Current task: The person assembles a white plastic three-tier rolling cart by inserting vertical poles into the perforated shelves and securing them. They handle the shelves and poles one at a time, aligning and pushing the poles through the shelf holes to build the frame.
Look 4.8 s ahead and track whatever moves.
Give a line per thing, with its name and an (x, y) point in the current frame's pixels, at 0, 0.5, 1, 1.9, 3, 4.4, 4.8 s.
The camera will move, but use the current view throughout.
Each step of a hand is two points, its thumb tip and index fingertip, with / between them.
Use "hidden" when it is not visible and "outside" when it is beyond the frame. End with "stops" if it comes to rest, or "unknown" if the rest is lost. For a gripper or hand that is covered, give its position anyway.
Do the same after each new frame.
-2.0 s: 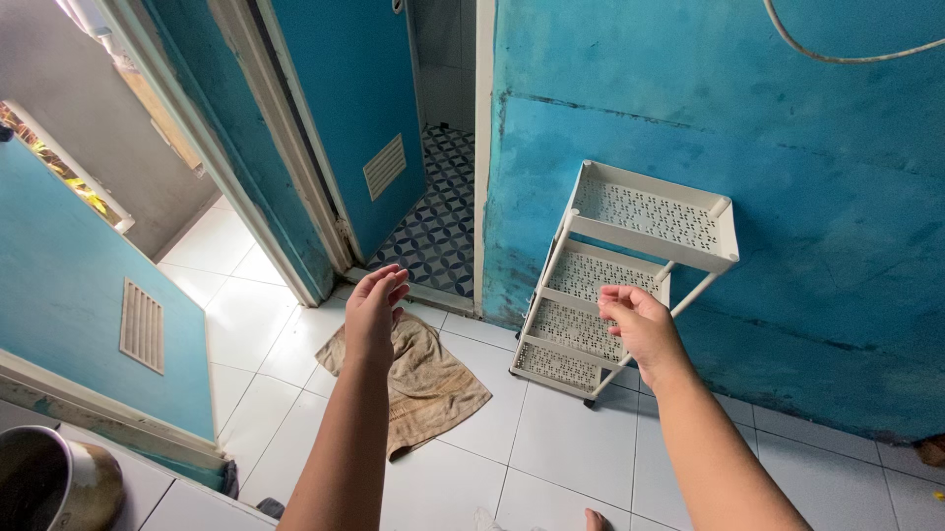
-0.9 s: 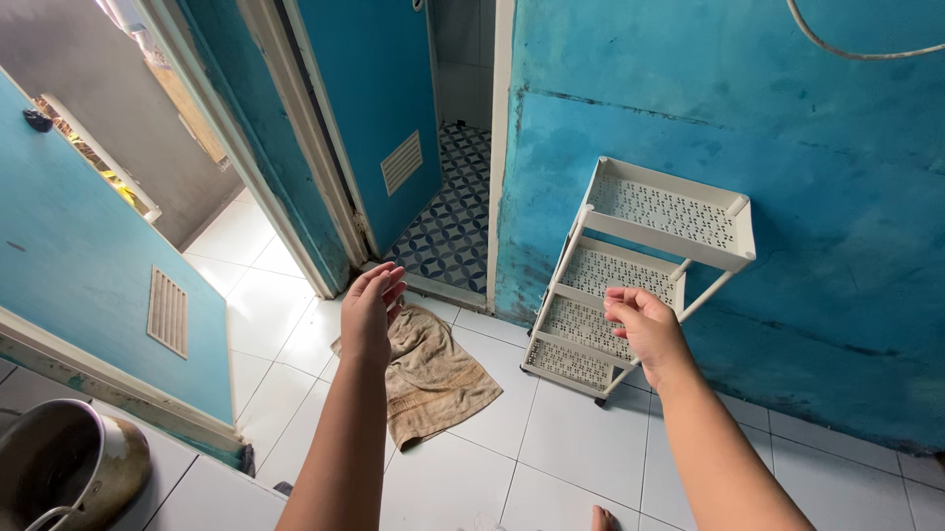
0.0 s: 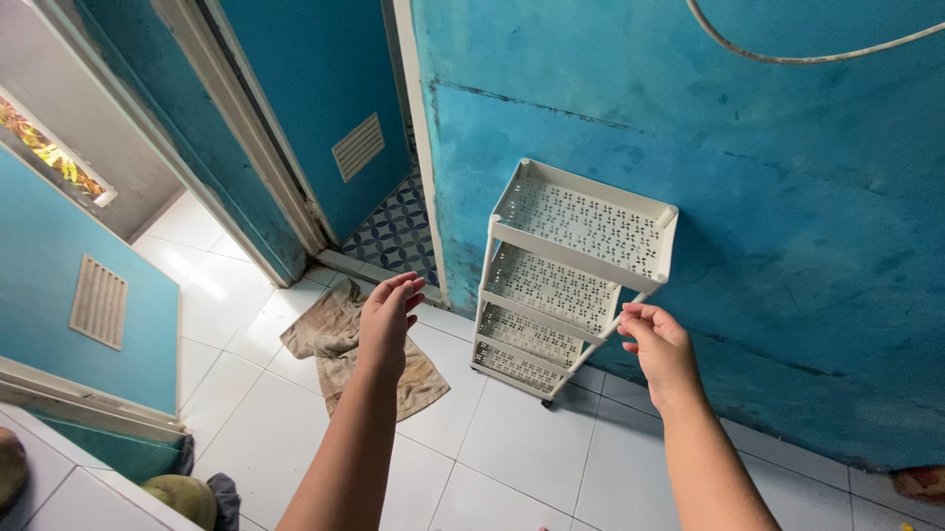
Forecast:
white plastic rolling cart frame with poles: (546, 298) (546, 298) (546, 298) (543, 301) (546, 306) (533, 313) (538, 313)
white perforated shelf tray: (583, 226) (583, 226) (583, 226) (584, 250) (583, 258) stops
left hand: (407, 285)/(415, 276) (477, 274)/(479, 266) (497, 249)/(488, 240) (509, 242)/(511, 240) (515, 250)/(510, 251) (509, 262)/(499, 258) (505, 252)/(501, 255)
right hand: (626, 316)/(621, 310) (651, 290)/(647, 287) (574, 260)/(579, 250) (527, 254)/(545, 241) (496, 232)/(517, 244) (489, 241)/(504, 247) (489, 245)/(507, 254)

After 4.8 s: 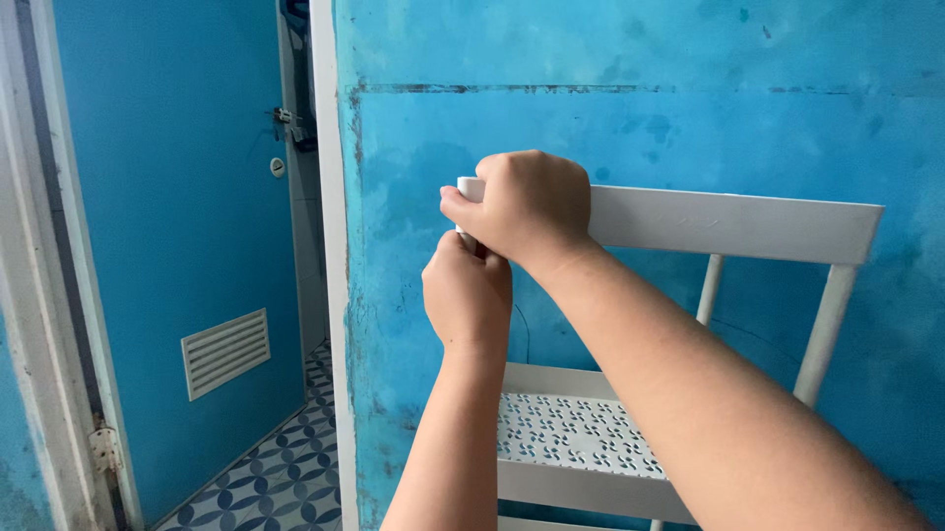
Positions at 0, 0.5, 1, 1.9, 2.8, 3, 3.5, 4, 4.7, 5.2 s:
white plastic rolling cart frame with poles: (583, 435) (584, 434) (584, 441) (588, 455) (669, 472) (698, 475) (724, 493) (724, 487) (745, 509) (712, 497)
white perforated shelf tray: (672, 218) (687, 215) (693, 218) (689, 223) (688, 221) (669, 215) (653, 211) (640, 211) (620, 217) (608, 212)
left hand: (491, 232)/(481, 254) (513, 223)/(508, 255) (517, 242)/(486, 256) (496, 279)/(499, 296) (757, 219)/(760, 167) (883, 227)/(843, 207) outside/(796, 254) (944, 229)/(787, 250) (937, 223)/(777, 246) (910, 226)/(762, 249)
right hand: (454, 194)/(501, 213) (469, 185)/(508, 203) (478, 185)/(512, 199) (488, 211)/(511, 183) (884, 270)/(818, 307) (894, 271)/(841, 317) (835, 289)/(868, 346) (793, 279)/(833, 329) (805, 275)/(821, 324) (768, 267)/(788, 314)

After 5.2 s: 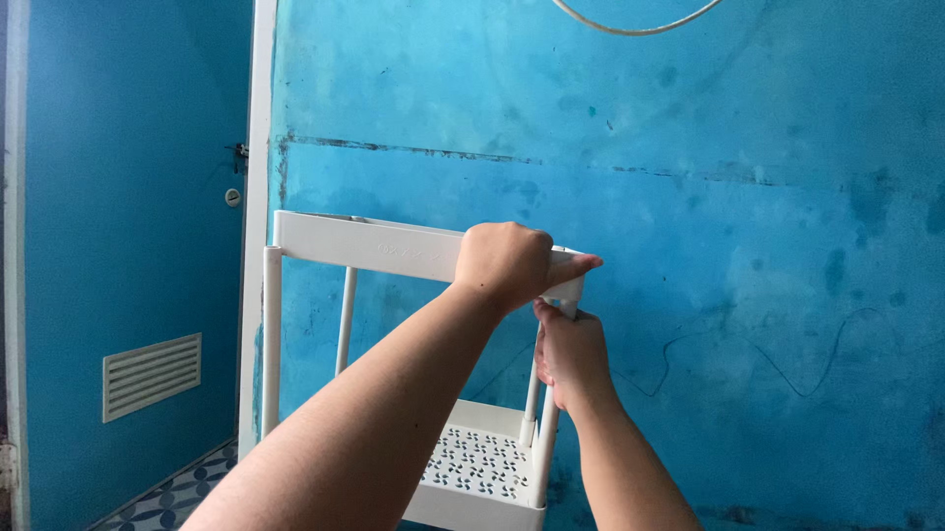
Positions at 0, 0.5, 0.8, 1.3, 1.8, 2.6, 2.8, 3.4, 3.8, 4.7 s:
white plastic rolling cart frame with poles: (472, 463) (473, 456) (468, 459) (469, 459) (466, 459) (460, 462) (457, 457) (447, 453) (450, 458) (434, 466)
white perforated shelf tray: (428, 251) (423, 250) (417, 250) (409, 251) (416, 253) (408, 251) (394, 249) (386, 249) (385, 251) (370, 250)
left hand: (597, 267)/(528, 282) (597, 267)/(527, 280) (597, 270)/(523, 279) (593, 268)/(524, 283) (592, 266)/(523, 279) (578, 254)/(508, 279) (575, 255)/(506, 274) (571, 260)/(496, 279) (569, 260)/(497, 285) (562, 263)/(514, 281)
right hand: (539, 296)/(548, 330) (539, 296)/(542, 316) (531, 303)/(556, 335) (536, 305)/(530, 328) (541, 309)/(562, 342) (529, 296)/(523, 337) (518, 298)/(525, 330) (512, 299)/(540, 336) (516, 297)/(510, 330) (497, 312)/(526, 351)

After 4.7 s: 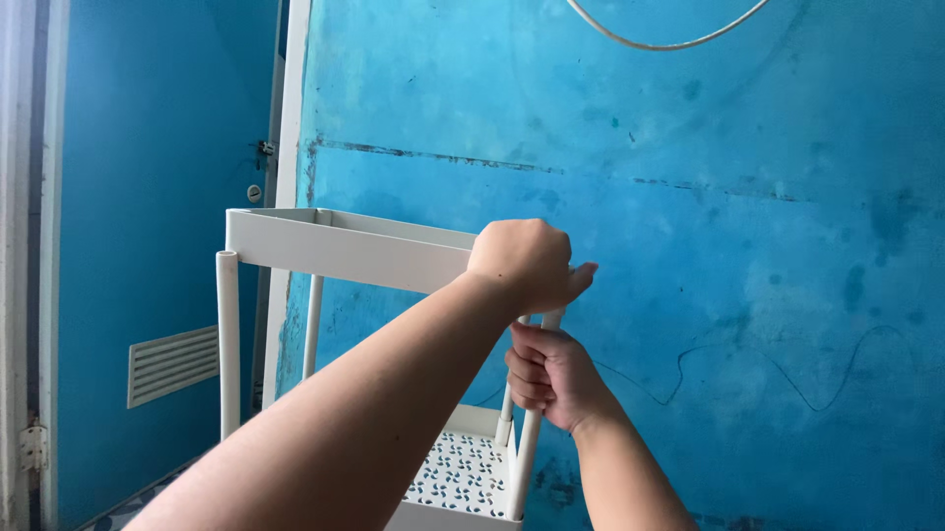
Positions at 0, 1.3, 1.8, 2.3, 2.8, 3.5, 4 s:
white plastic rolling cart frame with poles: (455, 472) (454, 476) (452, 475) (438, 475) (416, 457) (444, 479) (439, 475)
white perforated shelf tray: (396, 251) (398, 249) (393, 244) (442, 246) (454, 245) (400, 248) (390, 242)
left hand: (591, 270)/(541, 287) (574, 245)/(541, 269) (564, 234)/(532, 258) (567, 238)/(534, 261) (555, 230)/(519, 250) (537, 280)/(529, 268) (552, 270)/(519, 267)
right hand: (522, 318)/(550, 359) (510, 312)/(550, 346) (512, 293)/(511, 340) (583, 334)/(584, 326) (594, 316)/(564, 351) (520, 319)/(513, 342) (514, 300)/(532, 335)

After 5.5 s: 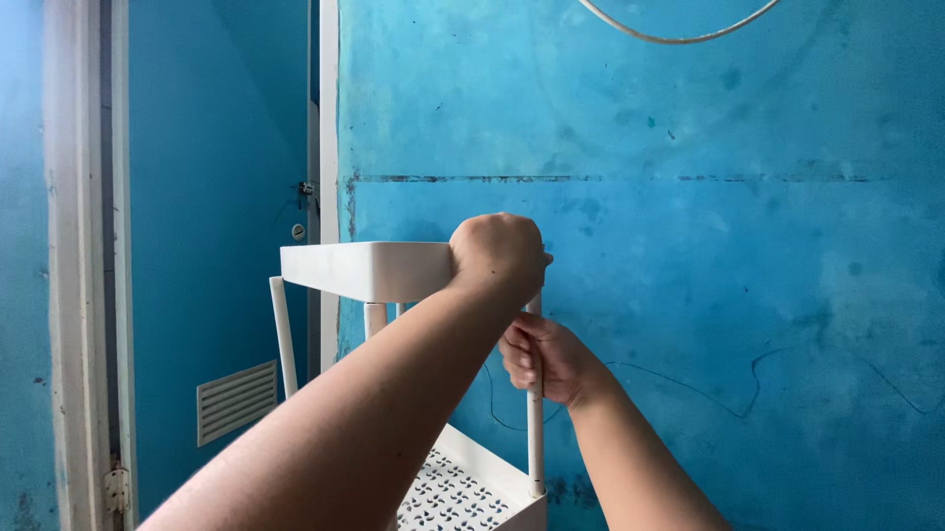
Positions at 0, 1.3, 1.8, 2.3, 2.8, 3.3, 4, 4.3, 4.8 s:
white plastic rolling cart frame with poles: (450, 494) (436, 489) (453, 494) (469, 478) (482, 468) (460, 473) (420, 476) (413, 483) (366, 512)
white perforated shelf tray: (399, 270) (399, 274) (470, 281) (456, 271) (492, 272) (503, 269) (437, 279) (457, 277) (420, 280)
left hand: (547, 266)/(508, 269) (566, 262)/(545, 233) (517, 323)/(489, 274) (548, 313)/(525, 247) (381, 360)/(341, 319) (356, 375)/(371, 420) (359, 383)/(368, 431) (365, 393)/(376, 440) (356, 330)/(335, 312)
right hand: (507, 305)/(525, 337) (554, 316)/(555, 337) (590, 384)/(626, 380) (566, 491)/(568, 483) (598, 475)/(589, 477) (695, 443)/(696, 441) (325, 293)/(331, 257) (328, 271)/(354, 243) (364, 290)/(393, 273)

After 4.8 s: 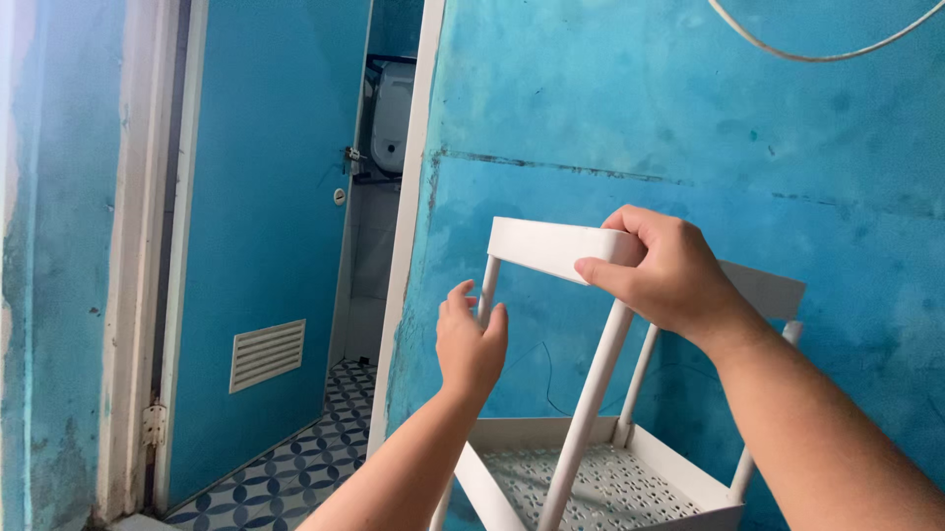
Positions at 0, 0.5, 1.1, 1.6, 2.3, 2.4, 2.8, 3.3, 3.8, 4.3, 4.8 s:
white plastic rolling cart frame with poles: (591, 484) (587, 469) (550, 459) (556, 461) (560, 458) (560, 456) (556, 459) (548, 460) (566, 466) (557, 474) (558, 472)
left hand: (498, 305)/(467, 284) (478, 282)/(473, 294) (500, 268)/(491, 295) (497, 275)/(498, 301) (517, 268)/(484, 263) (531, 263)/(493, 268) (514, 265)/(510, 282) (516, 273)/(503, 286) (544, 265)/(504, 276) (528, 266)/(516, 286) (519, 256)/(518, 294)
right hand: (582, 269)/(599, 255) (523, 275)/(550, 244) (492, 251)/(504, 248) (483, 257)/(508, 244) (490, 254)/(509, 241) (497, 256)/(511, 244) (513, 259)/(514, 244) (506, 255)/(517, 245) (517, 246)/(517, 240) (520, 256)/(519, 243) (515, 258)/(523, 245)

